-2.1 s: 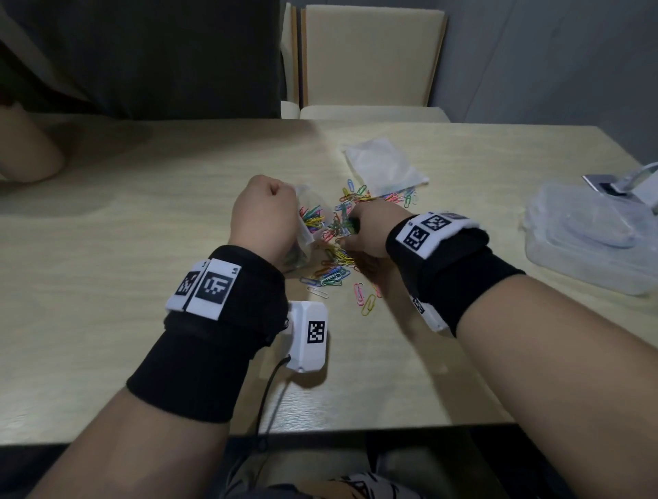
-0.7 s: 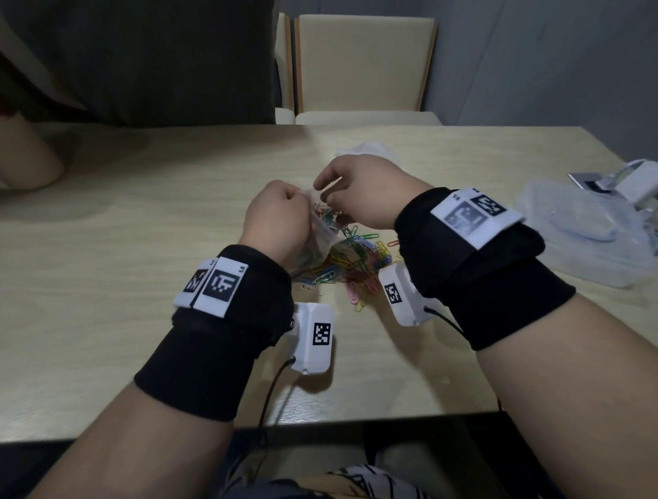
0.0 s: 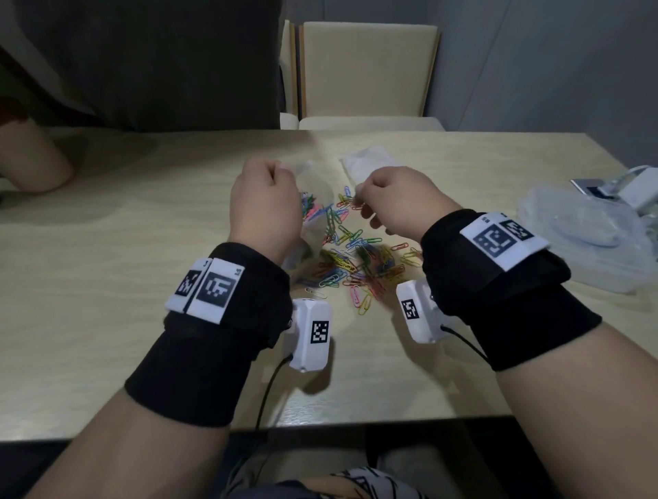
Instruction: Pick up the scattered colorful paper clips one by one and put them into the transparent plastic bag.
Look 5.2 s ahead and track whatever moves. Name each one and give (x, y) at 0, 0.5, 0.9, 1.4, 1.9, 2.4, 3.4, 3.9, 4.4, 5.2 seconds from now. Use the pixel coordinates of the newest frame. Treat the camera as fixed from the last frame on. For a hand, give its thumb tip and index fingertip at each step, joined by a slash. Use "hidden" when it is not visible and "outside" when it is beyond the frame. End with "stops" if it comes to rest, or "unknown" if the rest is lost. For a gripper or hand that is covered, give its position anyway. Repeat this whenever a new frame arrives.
transparent plastic bag with paper clips: (308, 218) (299, 227) (314, 229) (311, 231) (299, 230) (304, 230) (321, 242) (312, 232) (290, 219) (293, 220)
bunch of colorful paper clips: (356, 257) (356, 257) (350, 263) (354, 264) (340, 252) (333, 241) (349, 251) stops
left hand: (277, 162)/(287, 173) (265, 174)/(275, 180) (293, 181)/(303, 188) (290, 181)/(298, 190) (268, 179)/(278, 190) (282, 183)/(290, 197) (310, 186)/(316, 201) (295, 179)/(304, 192) (271, 163)/(279, 176) (274, 165)/(281, 176)
right hand: (361, 185)/(356, 205) (422, 256)/(422, 262) (336, 243)/(338, 209) (338, 186)/(345, 196) (355, 274)/(380, 258) (344, 261)/(351, 241) (327, 201)/(329, 205) (369, 183)/(357, 185) (398, 207)/(399, 211) (366, 204)/(358, 198)

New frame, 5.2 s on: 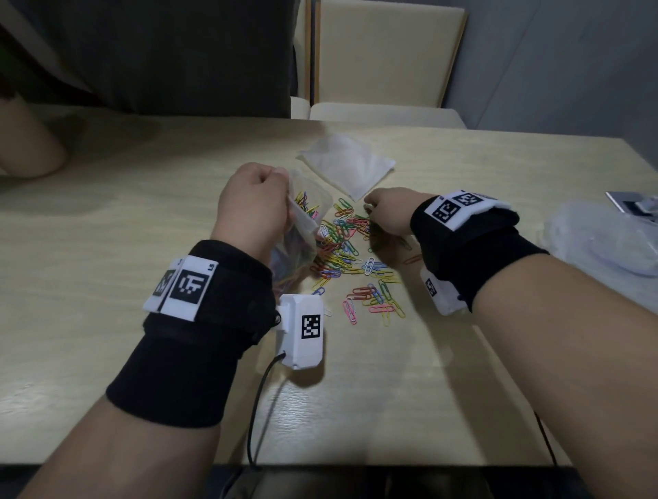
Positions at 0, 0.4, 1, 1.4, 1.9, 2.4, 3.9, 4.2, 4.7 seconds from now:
transparent plastic bag with paper clips: (299, 229) (294, 227) (273, 230) (257, 227) (253, 231) (282, 239) (286, 240) (327, 251) (353, 261)
bunch of colorful paper clips: (352, 252) (339, 250) (319, 253) (317, 265) (380, 251) (380, 251) (354, 270) (373, 276) (415, 211)
left hand: (282, 167)/(288, 180) (279, 169)/(286, 180) (243, 169)/(256, 184) (225, 169)/(236, 180) (221, 168)/(233, 181) (248, 173)/(261, 189) (261, 178)/(272, 193) (323, 186)/(325, 220) (352, 196)/(366, 231)
right hand: (380, 210)/(372, 202) (350, 210)/(350, 214) (328, 225)/(325, 218) (320, 268)/(314, 256) (282, 301)/(283, 264) (320, 313)/(304, 285) (375, 267)/(364, 264) (395, 254)/(391, 257) (406, 200)/(410, 192)

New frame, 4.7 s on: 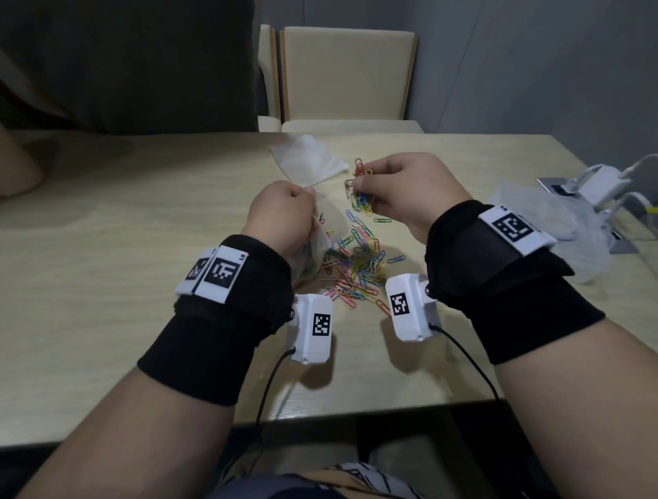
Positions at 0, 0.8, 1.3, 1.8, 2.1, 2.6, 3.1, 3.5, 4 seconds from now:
transparent plastic bag with paper clips: (313, 242) (319, 240) (315, 239) (307, 240) (305, 245) (293, 237) (299, 221) (301, 233) (306, 233)
bunch of colorful paper clips: (360, 193) (354, 254) (353, 255) (364, 200) (325, 217) (345, 256) stops
left hand: (307, 186)/(320, 213) (306, 189)/(314, 208) (300, 190)/(308, 208) (295, 188)/(312, 210) (302, 186)/(312, 207) (277, 178)/(289, 192) (270, 156)/(280, 179) (273, 174)/(280, 196) (287, 175)/(291, 200)
right hand: (352, 185)/(353, 178) (346, 275)/(382, 251) (369, 261)/(364, 256) (361, 216)/(363, 209) (324, 203)/(322, 207) (329, 198)/(343, 212) (329, 173)/(333, 190) (348, 318)/(374, 315) (339, 320)/(380, 309)

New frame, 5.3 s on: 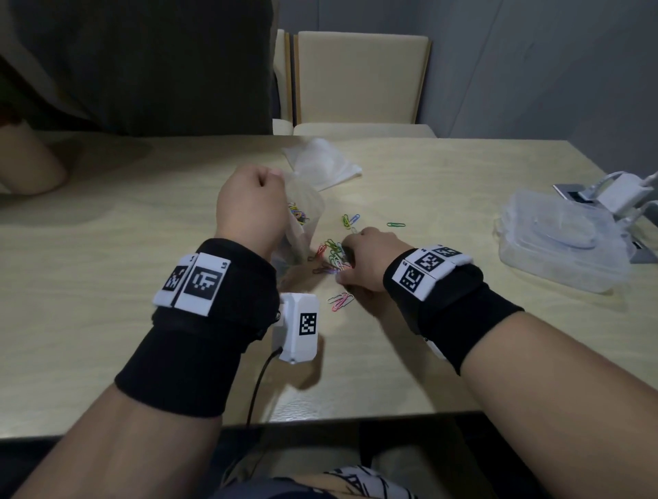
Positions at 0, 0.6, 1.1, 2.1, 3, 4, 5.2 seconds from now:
transparent plastic bag with paper clips: (297, 221) (314, 235) (313, 241) (309, 241) (308, 239) (290, 233) (302, 239)
bunch of colorful paper clips: (335, 255) (356, 257) (338, 203) (356, 265) (356, 265) (324, 264) (351, 282)
left hand: (270, 162)/(285, 182) (308, 181)/(310, 206) (311, 183)/(316, 203) (304, 181)/(309, 203) (293, 184)/(302, 198) (273, 178)/(283, 195) (291, 187)/(302, 204)
right hand: (335, 277)/(348, 250) (368, 247)/(371, 253) (331, 213)/(336, 209) (349, 224)/(348, 222) (404, 265)/(401, 270) (321, 260)/(312, 239) (348, 214)/(348, 207)

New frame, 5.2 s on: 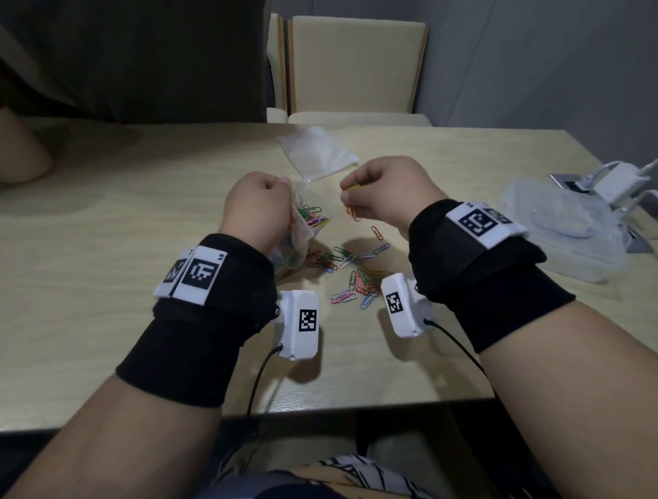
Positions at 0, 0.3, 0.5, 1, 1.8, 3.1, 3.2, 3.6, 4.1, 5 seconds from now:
transparent plastic bag with paper clips: (298, 228) (297, 232) (294, 231) (297, 229) (302, 230) (298, 230) (297, 229) (292, 228) (293, 229) (284, 234)
bunch of colorful paper clips: (353, 272) (353, 272) (353, 272) (353, 272) (347, 269) (346, 270) (346, 271) (335, 261) (333, 264) (324, 263)
left hand: (287, 175)/(298, 192) (288, 176)/(300, 194) (282, 176)/(293, 194) (284, 176)/(297, 195) (291, 176)/(301, 198) (287, 175)/(290, 185) (286, 173)/(290, 185) (279, 172)/(295, 193) (276, 176)/(292, 199) (269, 177)/(281, 192)
right hand: (345, 203)/(345, 195) (315, 196)/(308, 193) (329, 182)/(311, 173) (386, 244)/(362, 238) (368, 257)/(366, 260) unknown

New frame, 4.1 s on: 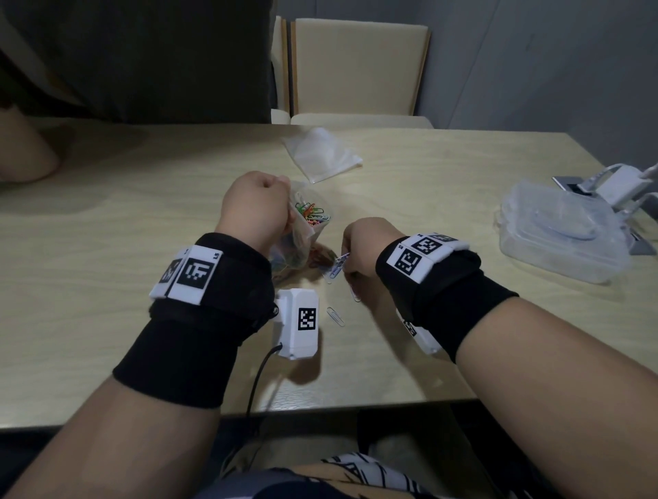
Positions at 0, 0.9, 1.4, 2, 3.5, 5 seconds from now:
transparent plastic bag with paper clips: (300, 228) (292, 233) (273, 214) (236, 218) (320, 227) (333, 233)
left hand: (285, 176)/(300, 199) (277, 177)/(289, 192) (234, 149)/(245, 171) (203, 155)/(219, 176) (308, 169)/(313, 193) (323, 177)/(329, 197)
right hand: (344, 264)/(350, 261) (304, 189)/(289, 189) (299, 171)/(309, 187) (295, 257)/(290, 243) (358, 201)/(350, 197) (421, 278)/(413, 271)

